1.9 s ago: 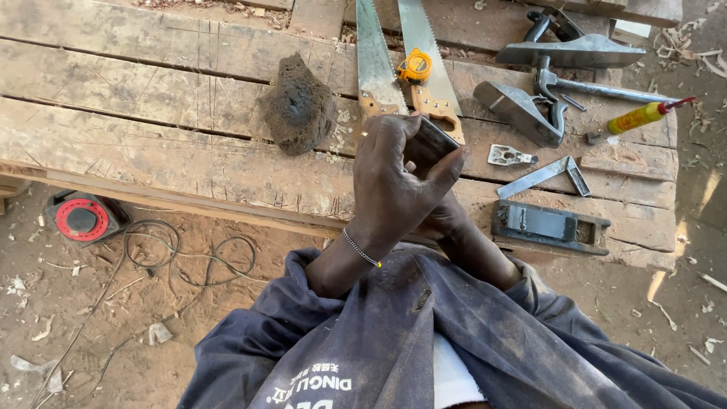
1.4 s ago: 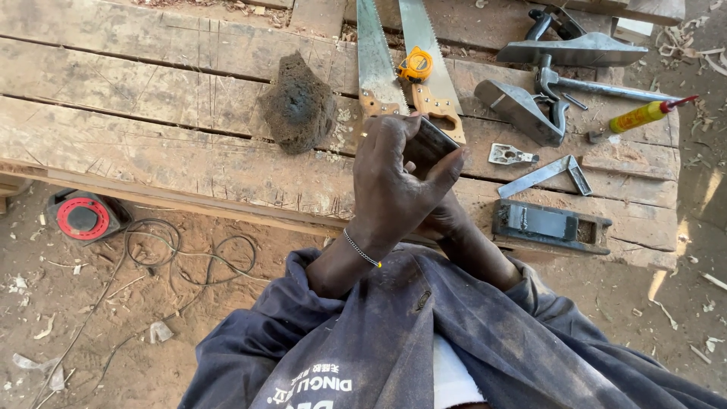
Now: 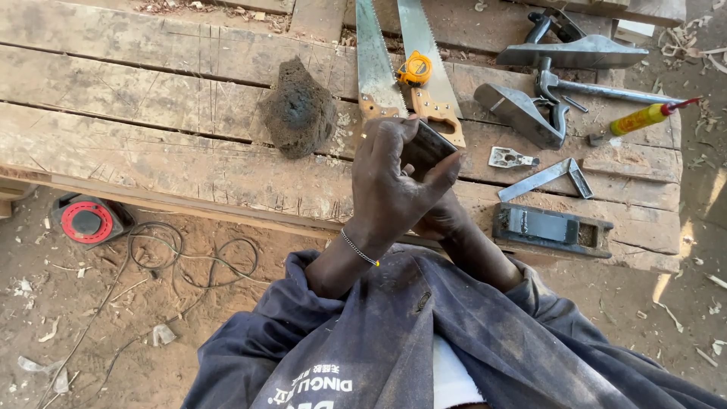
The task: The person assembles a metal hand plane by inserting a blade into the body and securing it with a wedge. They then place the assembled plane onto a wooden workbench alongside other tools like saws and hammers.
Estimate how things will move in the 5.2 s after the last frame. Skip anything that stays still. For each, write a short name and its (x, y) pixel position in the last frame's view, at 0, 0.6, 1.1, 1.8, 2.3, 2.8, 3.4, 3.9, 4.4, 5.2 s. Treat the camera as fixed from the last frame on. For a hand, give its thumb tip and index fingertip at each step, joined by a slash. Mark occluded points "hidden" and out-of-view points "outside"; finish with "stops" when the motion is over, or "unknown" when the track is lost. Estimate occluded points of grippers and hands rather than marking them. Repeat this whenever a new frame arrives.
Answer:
slotted steel plane blade: (427, 150) (384, 176) (365, 165) (384, 178) (406, 170) (333, 177) (331, 177) (341, 151) (359, 163) (354, 199)
silver lever cap: (510, 158) (510, 158) (510, 158) (510, 158) (510, 158) (510, 158) (491, 159) (400, 186) (359, 194) (332, 236)
left hand: (457, 154)/(413, 128) (387, 112)/(378, 110) (342, 112)/(378, 108) (407, 148)/(393, 126) (420, 180)/(411, 150) (304, 134)/(336, 139) (312, 130)/(357, 136) (330, 103)/(375, 113) (357, 109)/(401, 113) (379, 141)/(399, 122)
right hand: (400, 190)/(387, 159) (387, 191)/(377, 160) (372, 169)/(374, 155) (390, 174)/(380, 186) (389, 198)/(389, 213) (515, 163)/(514, 150) (492, 159)/(498, 145) (407, 182)/(396, 150) (372, 179)/(393, 170) (379, 191)/(396, 192)

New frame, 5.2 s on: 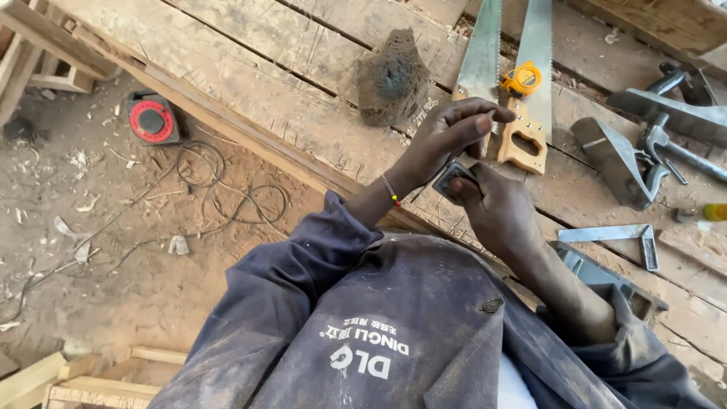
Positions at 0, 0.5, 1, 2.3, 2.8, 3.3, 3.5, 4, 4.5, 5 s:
slotted steel plane blade: (437, 173) (490, 138) (441, 167) (423, 188) (439, 195) (438, 235) (462, 196) (461, 226) (441, 217) (426, 275)
silver lever cap: (454, 183) (438, 207) (411, 203) (410, 206) (446, 206) (468, 229) (500, 254) (501, 264) (503, 281) (450, 303)
left hand: (491, 124)/(513, 114) (502, 148)/(526, 126) (487, 98)/(515, 85) (450, 138)/(462, 175) (477, 122)/(495, 179) (481, 179)/(503, 166) (503, 199)/(510, 197) (507, 262)/(511, 221) (491, 199)/(501, 192) (455, 346)/(485, 265)
right hand: (455, 178)/(468, 185) (470, 191)/(458, 204) (469, 171)/(456, 187) (443, 214)/(467, 211) (469, 206)/(488, 220) (460, 242)/(486, 235) (465, 249)/(489, 245) (475, 253)/(490, 237) (485, 220)/(492, 224) (462, 295)/(493, 300)

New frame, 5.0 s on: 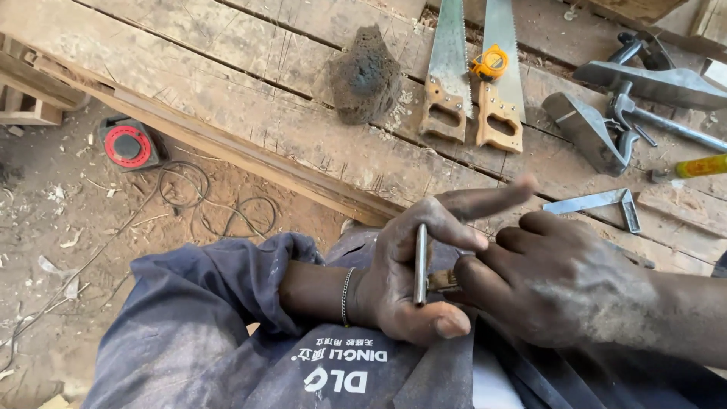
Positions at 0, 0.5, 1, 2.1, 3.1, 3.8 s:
slotted steel plane blade: (421, 264) (432, 263) (424, 176) (443, 245) (432, 263) (444, 252)
silver lever cap: (444, 282) (452, 234) (460, 188) (455, 274) hidden hidden
left hand: (458, 327)/(476, 247) (461, 314)/(487, 255) (442, 105)/(470, 137) (484, 290)/(489, 245) (470, 310)/(477, 259) (482, 303)/(494, 251)
right hand: (460, 280)/(490, 281) (457, 280)/(460, 272) (458, 205)/(509, 198) (480, 271)/(496, 272) (465, 280)/(475, 272) (453, 281)/(440, 251)

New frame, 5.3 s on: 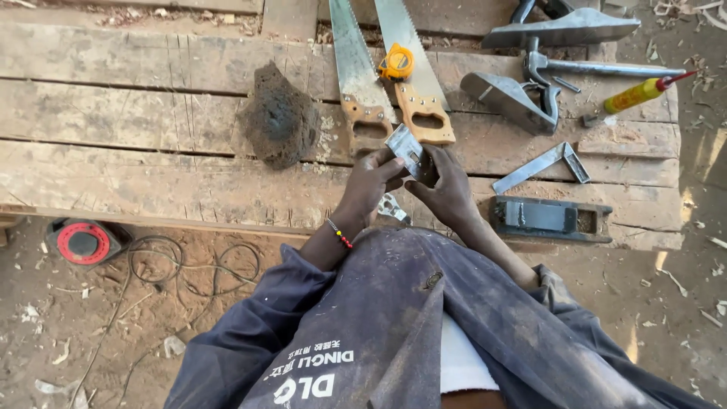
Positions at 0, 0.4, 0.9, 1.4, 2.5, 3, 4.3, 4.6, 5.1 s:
slotted steel plane blade: (411, 155) (438, 131) (512, 84) (418, 111) (385, 177) (350, 183) (313, 220) (327, 217) (337, 225)
small metal hand plane body: (510, 103) (510, 103) (497, 94) (389, 121) (293, 231) (267, 216) (305, 219) (318, 216) (322, 218)
left hand: (405, 160)/(406, 151) (390, 155)/(393, 150) (405, 164)/(407, 158) (399, 150)/(392, 150) (300, 255)/(287, 220) (298, 235)/(265, 214) (313, 223)/(316, 188) (330, 226)/(322, 184) (340, 229)/(324, 183)
right hand: (406, 181)/(422, 145) (436, 161)/(449, 141) (515, 104)/(527, 97) (410, 144)/(420, 124) (374, 198)/(379, 190) (357, 220)/(356, 176) (412, 230)/(413, 203) (412, 222)/(408, 207) (398, 224)/(405, 214)

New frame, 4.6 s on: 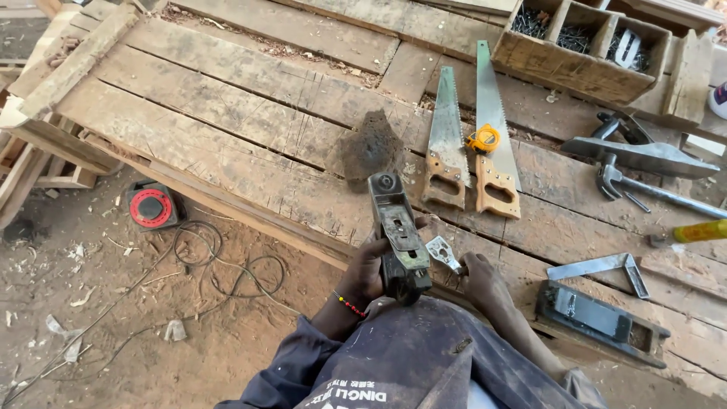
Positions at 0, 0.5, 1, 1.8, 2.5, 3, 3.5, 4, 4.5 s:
slotted steel plane blade: (403, 236) (409, 246) (415, 246) (426, 249) (424, 288) (386, 279) (425, 297) (459, 312) (467, 307)
silver lever cap: (443, 252) (443, 252) (442, 231) (463, 217) (427, 247) (384, 242) (438, 259) (472, 271) (478, 264)
small metal hand plane body: (399, 231) (401, 234) (407, 237) (418, 236) (417, 238) (379, 227) (432, 239) (465, 250) (469, 249)
small square-headed screw: (657, 241) (657, 241) (657, 241) (657, 241) (657, 241) (657, 241) (657, 241) (652, 240) (606, 221)
left hand: (405, 243)/(406, 208) (413, 248)/(407, 209) (417, 251)/(415, 216) (428, 255)/(423, 221) (424, 267)/(428, 223) (368, 257)/(416, 215) (431, 259)/(468, 241) (464, 279)/(499, 255) (458, 273)/(485, 246)
right hand: (460, 278)/(459, 263) (447, 275)/(455, 268) (457, 240)/(451, 244) (480, 239)/(478, 235) (423, 286)/(419, 278) (554, 217)/(551, 210) (683, 267)/(674, 252) (668, 235)/(664, 232) (608, 226)/(608, 219)

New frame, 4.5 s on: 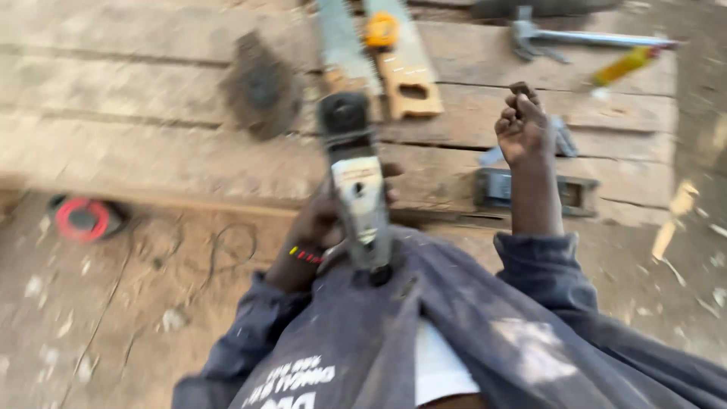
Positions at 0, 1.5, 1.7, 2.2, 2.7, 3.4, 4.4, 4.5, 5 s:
slotted steel plane blade: (369, 244) (341, 264) (348, 262) (348, 271) (351, 264) (349, 256) (355, 256) (353, 255) (361, 252)
silver lever cap: (361, 199) (328, 224) (338, 222) (339, 230) (339, 226) (338, 218) (346, 217) (343, 214) (343, 208)
small metal hand plane body: (356, 182) (328, 199) (330, 199) (330, 207) (332, 203) (332, 197) (339, 196) (336, 195) (342, 189)
small square-headed screw: (520, 90) hidden hidden (311, 201) (309, 212) (312, 209) (344, 202) (340, 199) (347, 189)
left hand: (344, 215)/(377, 170) (335, 242)/(340, 177) (335, 247)/(338, 183) (344, 237)/(355, 190) (342, 232)/(351, 183) (342, 224)/(351, 175) (352, 215)/(352, 170) (342, 221)/(349, 172) (349, 213)/(354, 179)
right hand: (521, 96)/(520, 88) (330, 271)/(316, 255) (358, 252)/(348, 188) (308, 206)/(297, 187) (322, 210)/(306, 198) (325, 216)/(315, 213) (354, 217)/(372, 221) (362, 246)/(379, 234) (338, 243)/(358, 198)

